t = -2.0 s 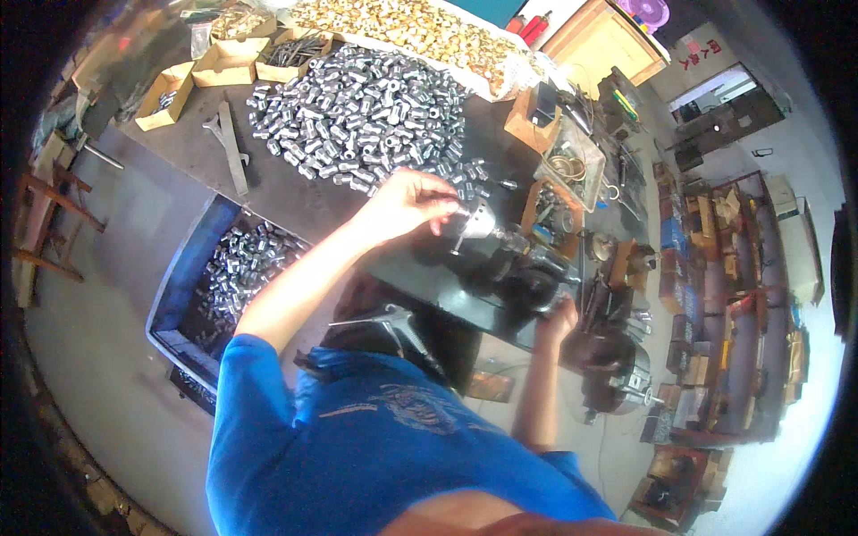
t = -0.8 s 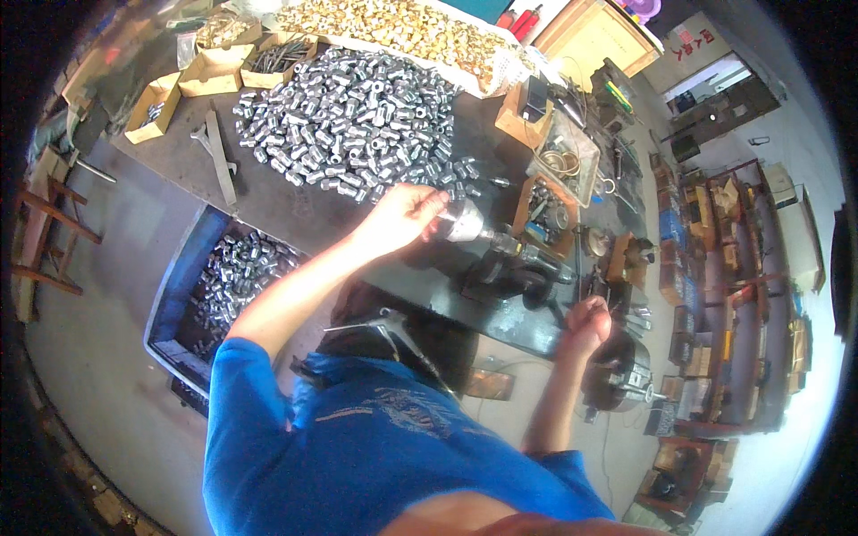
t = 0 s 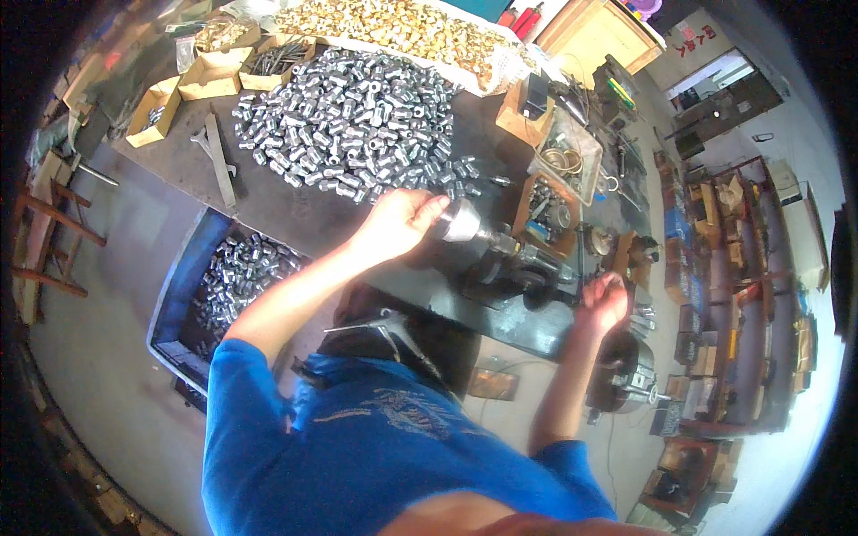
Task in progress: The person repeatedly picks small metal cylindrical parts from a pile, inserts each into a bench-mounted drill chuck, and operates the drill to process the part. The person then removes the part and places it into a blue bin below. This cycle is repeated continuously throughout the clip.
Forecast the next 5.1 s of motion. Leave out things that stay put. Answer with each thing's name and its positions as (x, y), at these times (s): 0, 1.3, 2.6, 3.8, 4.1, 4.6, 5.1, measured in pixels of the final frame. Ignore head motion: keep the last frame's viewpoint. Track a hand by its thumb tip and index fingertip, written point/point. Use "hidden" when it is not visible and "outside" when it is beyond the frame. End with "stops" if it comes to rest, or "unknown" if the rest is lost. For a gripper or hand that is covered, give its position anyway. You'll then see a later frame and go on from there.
small silver metal fitting: (444, 216) (448, 215) (392, 210) hidden hidden hidden hidden
small silver metal fitting: hidden hidden hidden hidden hidden (420, 212) (448, 212)
black drill crank handle: (593, 289) (548, 309) (547, 305) (545, 303) (543, 302) (546, 307) (547, 312)
left hand: (442, 200)/(424, 221) (448, 206)/(436, 228) (406, 234)/(386, 210) (386, 222)/(383, 210) (448, 181)/(447, 173) (417, 203)/(421, 196) (434, 208)/(440, 201)
right hand: (614, 279)/(606, 281) (568, 294)/(562, 295) (566, 295)/(556, 293) (558, 299)/(552, 295) (556, 299)/(552, 295) (563, 297)/(557, 294) (567, 295)/(560, 294)

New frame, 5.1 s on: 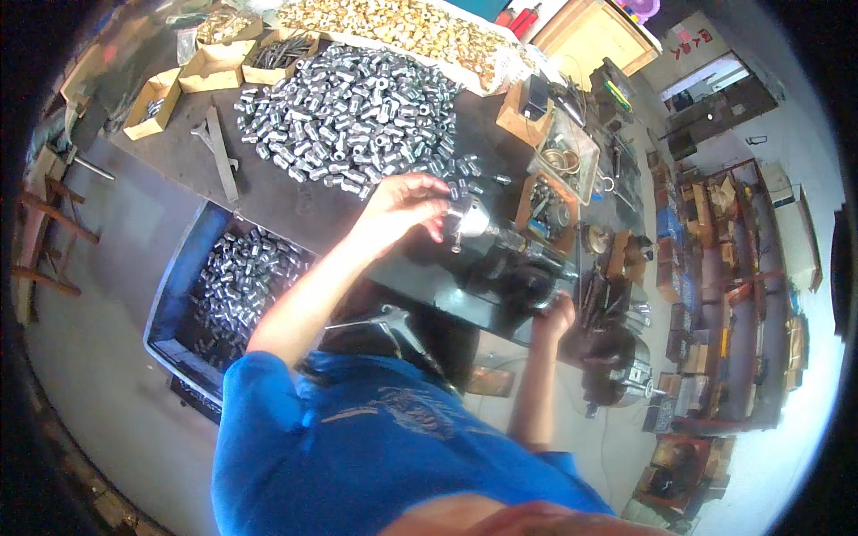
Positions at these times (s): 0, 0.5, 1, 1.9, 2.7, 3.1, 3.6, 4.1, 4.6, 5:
small silver metal fitting: (456, 209) (452, 210) (457, 210) (453, 213) (457, 210) (420, 200) (408, 204) (392, 200) (395, 211) (391, 210)
black drill crank handle: (546, 308) (555, 320) (550, 317) (556, 289) (557, 291) (580, 315) (548, 297) (543, 301) stops
left hand: (442, 205)/(447, 199) (447, 208)/(451, 215) (450, 214)/(460, 207) (453, 211)/(458, 207) (449, 204)/(453, 202) (419, 204)/(426, 190) (403, 221)/(402, 192) (387, 222)/(405, 163) (419, 236)/(402, 185) (416, 228)/(396, 184)
right hand: (564, 292)/(558, 291) (578, 306)/(568, 307) (576, 304)/(568, 306) (567, 263)/(556, 263) (568, 276)/(559, 281) (604, 304)/(592, 305) (563, 285)/(557, 284) stops

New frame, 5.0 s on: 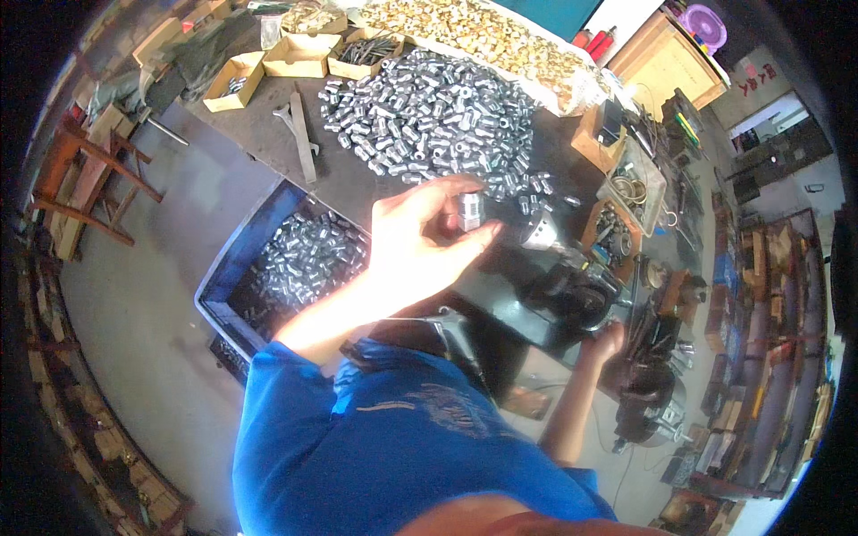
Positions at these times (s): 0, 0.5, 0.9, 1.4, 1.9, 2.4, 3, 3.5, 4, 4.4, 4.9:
small silver metal fitting: (471, 210) (380, 222) (331, 230) hidden hidden hidden hidden hidden hidden hidden hidden
small silver metal fitting: hidden hidden hidden hidden (496, 210) (522, 218) stops
black drill crank handle: (598, 332) (592, 329) (593, 325) (591, 324) (590, 325) (594, 336) (608, 348) (645, 309) (603, 323) (600, 332) (602, 346)
left hand: (491, 231)/(478, 187) (393, 232)/(383, 209) (335, 245)/(331, 229) (523, 207)/(515, 199) (511, 222)/(511, 211) (520, 224)/(527, 217) (521, 218)/(510, 231) (517, 230)/(528, 219) (525, 219)/(527, 222) (528, 213)/(515, 225) (531, 212)/(517, 223)
right hand: (617, 318)/(612, 315) (611, 320)/(607, 317) (608, 321)/(604, 318) (608, 321)/(602, 317) (613, 321)/(605, 318) (616, 325)/(610, 322) (632, 336)/(621, 338) (666, 296)/(659, 295) (616, 309)/(610, 302) (616, 317)/(610, 315) (625, 333)/(617, 333)

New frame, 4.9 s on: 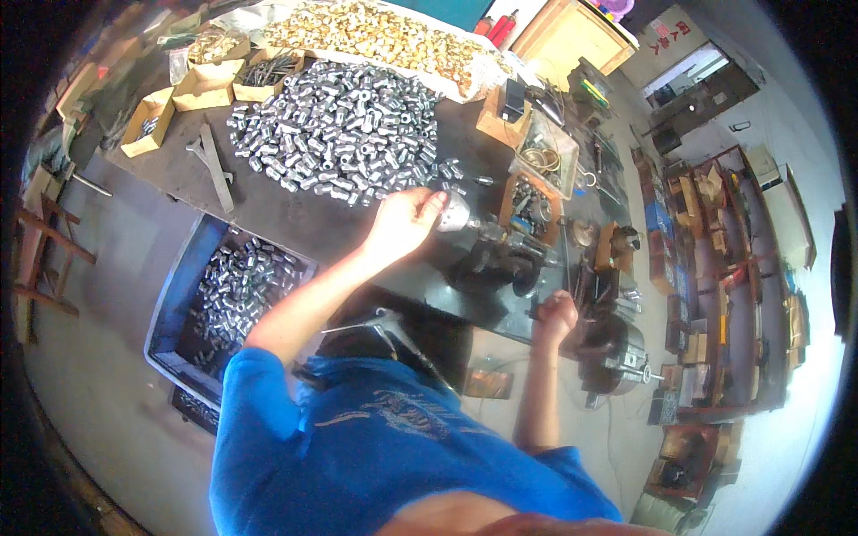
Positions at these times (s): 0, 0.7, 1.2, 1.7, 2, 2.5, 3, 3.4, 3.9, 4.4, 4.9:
small silver metal fitting: (440, 208) (432, 209) (403, 198) hidden hidden hidden hidden hidden hidden hidden hidden
black drill crank handle: (544, 311) (575, 273) (535, 295) (531, 296) (531, 294) (530, 295) (534, 302) (556, 313) (557, 260) (544, 287) (538, 295)
left hand: (442, 197)/(431, 211) (431, 195)/(416, 215) (390, 197)/(398, 192) (239, 286)/(236, 275) (382, 225)/(382, 211) (442, 198)/(439, 189) (424, 208)/(430, 199) (434, 214)/(442, 203) (438, 211)/(443, 206) (438, 201)/(440, 208) (438, 199)/(436, 211)
right hand: (564, 294)/(555, 295) (597, 262)/(590, 260) (553, 283)/(546, 281) (549, 285)/(542, 284) (548, 288)/(542, 286) (546, 288)/(542, 285) (553, 286)/(546, 285) (578, 294)/(570, 298) (565, 244)/(556, 241) (551, 267)/(542, 263) (550, 277)/(544, 277)

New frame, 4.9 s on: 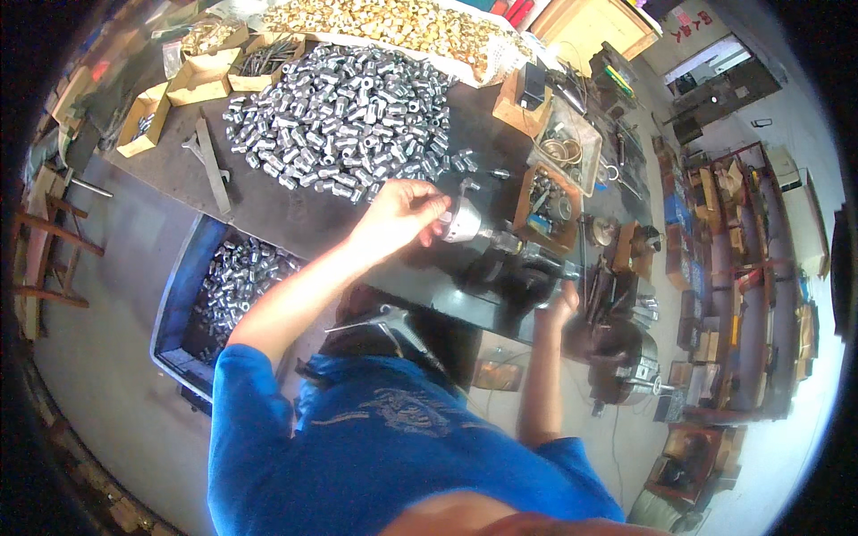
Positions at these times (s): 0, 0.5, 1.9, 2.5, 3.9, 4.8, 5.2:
small silver metal fitting: (445, 216) (449, 214) (446, 210) (426, 207) (457, 285) (463, 289) (465, 293)
black drill crank handle: (554, 297) (555, 300) (586, 258) (559, 289) (558, 314) stops
left hand: (449, 201)/(447, 214) (451, 196)/(440, 219) (446, 193)/(437, 220) (411, 196)/(415, 207) (436, 292)/(457, 264) (437, 302)/(452, 275) (439, 304)/(454, 281)
right hand: (567, 280)/(561, 280) (568, 278)/(560, 282) (601, 240)/(594, 241) (568, 274)/(560, 277) (447, 343)/(442, 299) (460, 347)/(449, 304) (465, 359)/(448, 311)

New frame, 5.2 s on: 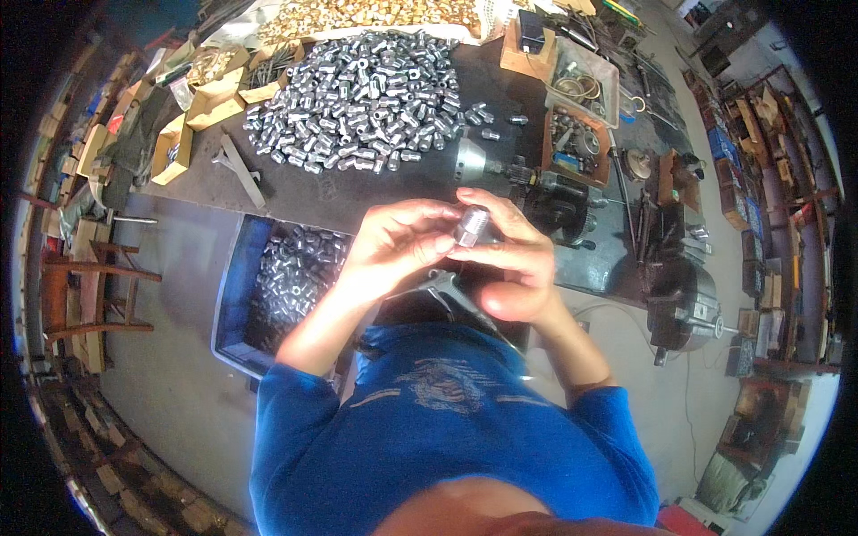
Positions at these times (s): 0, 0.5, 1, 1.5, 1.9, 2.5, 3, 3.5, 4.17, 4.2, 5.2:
small silver metal fitting: (471, 226) (466, 231) (468, 232) (469, 233) (464, 228) (463, 226) (464, 228) (422, 227) hidden hidden hidden
left hand: (446, 242)/(460, 218) (449, 241)/(462, 220) (462, 254)/(464, 230) (465, 261)/(461, 231) (446, 239)/(467, 219) (448, 238)/(470, 222) (449, 242)/(465, 224) (419, 243)/(426, 234) (307, 252)/(306, 248) (322, 241)/(322, 234) (439, 192)/(442, 183)
right hand: (482, 296)/(456, 247) (476, 293)/(460, 245) (478, 291)/(462, 250) (486, 298)/(461, 259) (475, 292)/(460, 245) (475, 285)/(456, 243) (475, 285)/(456, 242) (462, 289)/(444, 254) (506, 494)/(440, 475) (517, 488)/(455, 467) (562, 312)/(557, 286)

